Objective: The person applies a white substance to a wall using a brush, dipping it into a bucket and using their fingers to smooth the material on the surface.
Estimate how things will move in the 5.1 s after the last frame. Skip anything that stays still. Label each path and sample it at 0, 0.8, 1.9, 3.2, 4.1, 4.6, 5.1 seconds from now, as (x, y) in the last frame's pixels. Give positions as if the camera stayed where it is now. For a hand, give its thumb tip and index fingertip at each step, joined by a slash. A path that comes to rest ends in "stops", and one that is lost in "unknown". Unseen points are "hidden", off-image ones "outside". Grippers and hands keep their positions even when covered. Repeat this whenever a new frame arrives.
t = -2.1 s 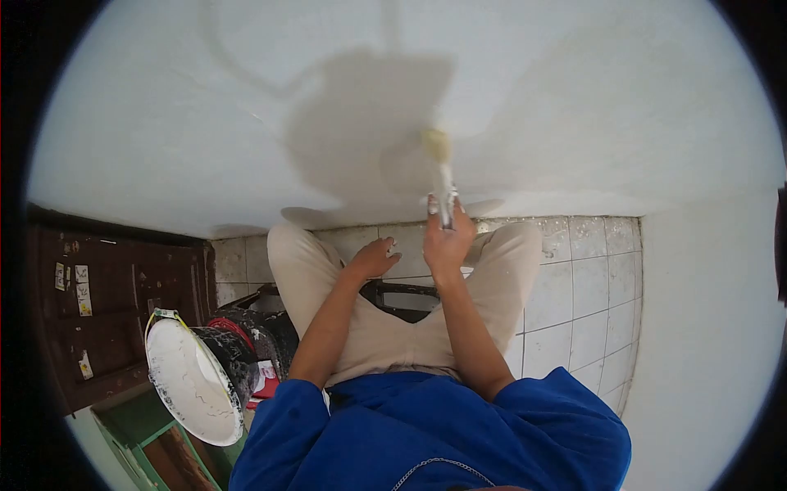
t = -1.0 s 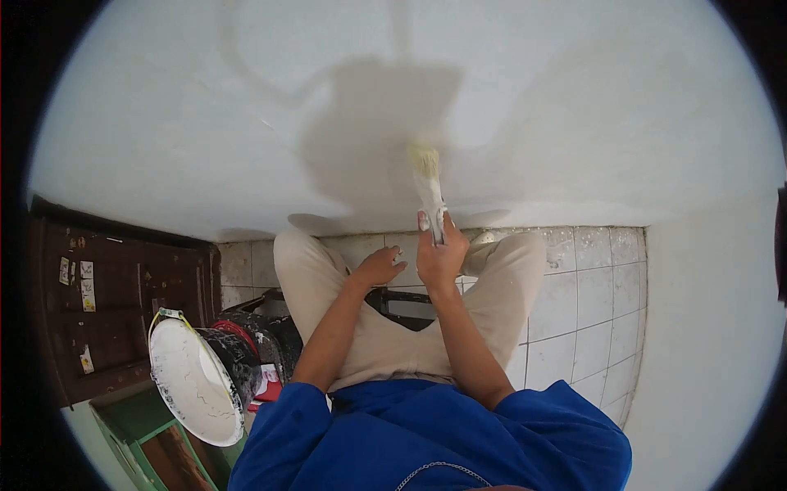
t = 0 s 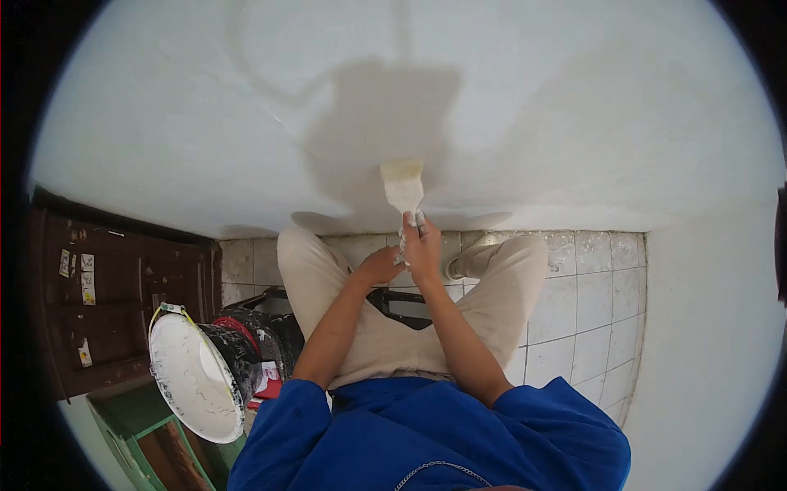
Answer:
paint-covered flat brush: (405, 195) (398, 193) (397, 214) (411, 206) (405, 218) (404, 204) (407, 206)
right hand: (407, 220)/(401, 229) (403, 219)/(400, 217) (404, 239)/(408, 231) (411, 229)/(415, 224) (407, 244)/(413, 229) (409, 235)/(413, 219) (408, 235)/(414, 219)

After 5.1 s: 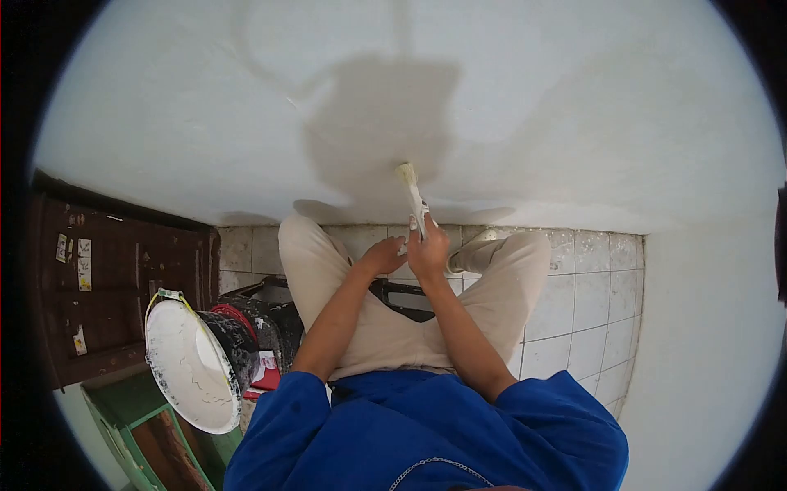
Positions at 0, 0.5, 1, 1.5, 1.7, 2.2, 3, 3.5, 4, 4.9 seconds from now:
paint-covered flat brush: (413, 195) (408, 212) (406, 218) (403, 213) (411, 201) (405, 218) (407, 206) (404, 205) (398, 207) (412, 198)
right hand: (414, 225)/(419, 209) (410, 231)/(412, 226) (411, 230)/(410, 231) (409, 226)/(410, 228) (415, 221)/(412, 221) (412, 233)/(411, 233) (413, 227)/(413, 227) (412, 230)/(412, 227) (407, 232)/(407, 229) (420, 225)/(419, 219)

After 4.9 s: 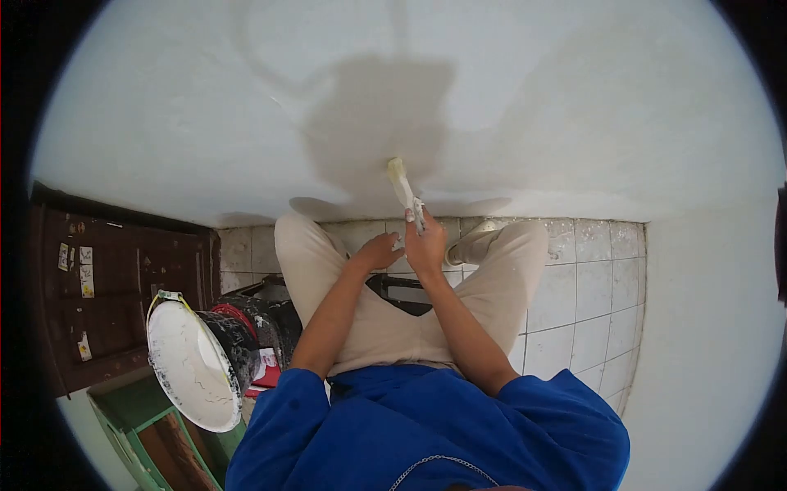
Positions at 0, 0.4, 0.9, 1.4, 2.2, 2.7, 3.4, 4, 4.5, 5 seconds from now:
paint-covered flat brush: (403, 190) (403, 188) (399, 188) (399, 187) (396, 192) (397, 196) (403, 178) (395, 196) (412, 185) (404, 173)

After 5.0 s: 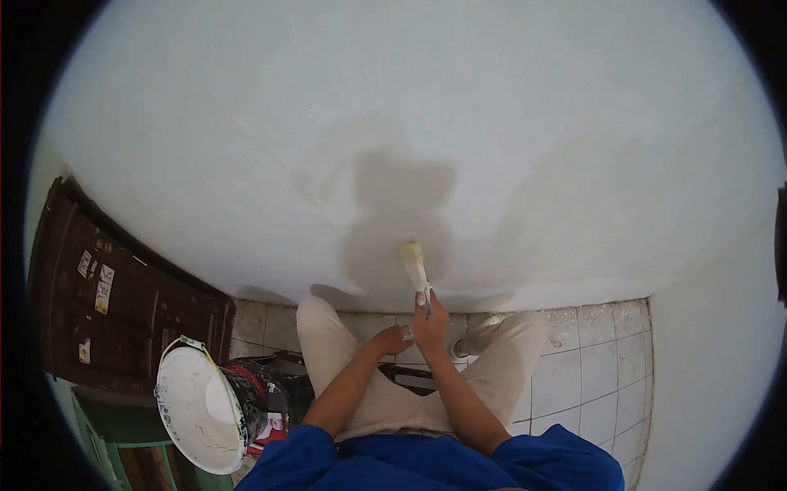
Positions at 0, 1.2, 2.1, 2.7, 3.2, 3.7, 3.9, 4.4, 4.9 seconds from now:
paint-covered flat brush: (417, 273) (422, 282) (416, 277) (433, 280) (440, 271) (425, 272) (415, 285) (413, 273) (433, 283)
left hand: (412, 344)/(408, 334) (415, 342)/(410, 330) (383, 287)/(375, 261) (383, 292)/(372, 265) (383, 293)/(373, 266) stops

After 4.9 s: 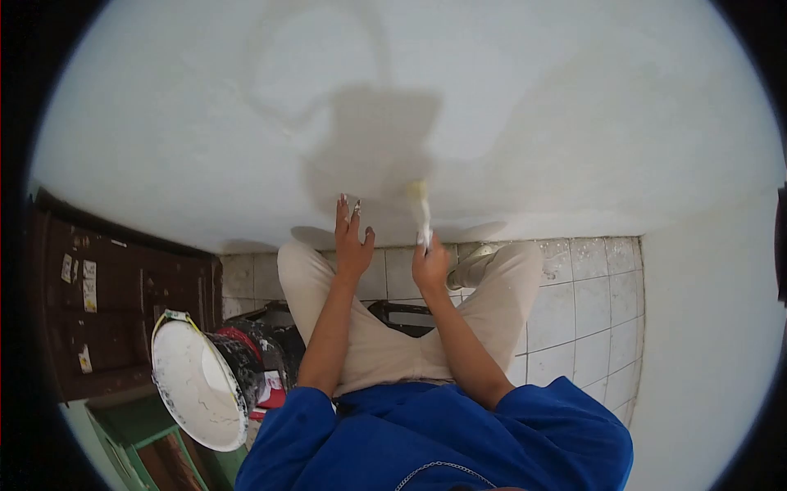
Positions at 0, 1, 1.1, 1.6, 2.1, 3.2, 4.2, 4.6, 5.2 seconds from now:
paint-covered flat brush: (422, 214) (428, 242) (438, 224) (431, 253) (427, 234) (509, 200) (440, 251) (421, 232) (208, 253)
left hand: (368, 230)/(359, 203) (373, 231)/(360, 204) (371, 232)/(360, 206) (374, 232)/(366, 213) (375, 231)/(368, 214) (381, 233)/(373, 216) (383, 233)/(375, 215) (370, 236)/(365, 222) (194, 385)/(185, 380)
right hand: (421, 236)/(424, 234) (430, 248)/(424, 259) (443, 236)/(438, 248) (433, 253)/(427, 259) (432, 243)/(427, 250) (508, 222)/(495, 237) (443, 259)/(438, 272) (421, 248)/(418, 254) (225, 271)/(235, 274)

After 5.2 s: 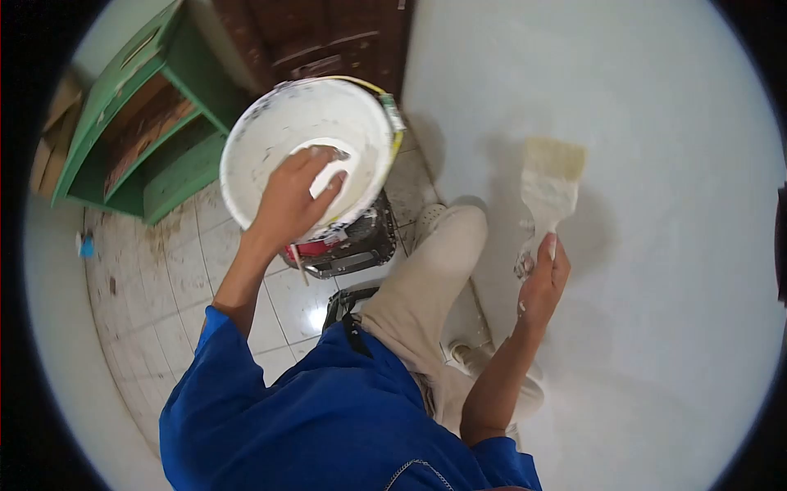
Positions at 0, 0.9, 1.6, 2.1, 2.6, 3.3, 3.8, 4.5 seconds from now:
paint-covered flat brush: (548, 200) (327, 188) (353, 182) (379, 184) (605, 341) (619, 427) (606, 391) (603, 394)
left hand: (339, 177)/(338, 160) (271, 177)/(268, 172) (275, 176)/(270, 173) (275, 186)/(269, 181) (437, 205)/(437, 183) (668, 343)/(697, 343) (634, 334)/(660, 330) (641, 327)/(667, 324)
right hand: (544, 232)/(527, 231) (343, 181)/(343, 171) (386, 218)/(385, 188) (402, 210)/(400, 229) (588, 365)/(581, 352) (597, 434)/(605, 424) (589, 395)/(593, 385) (585, 398)/(581, 392)

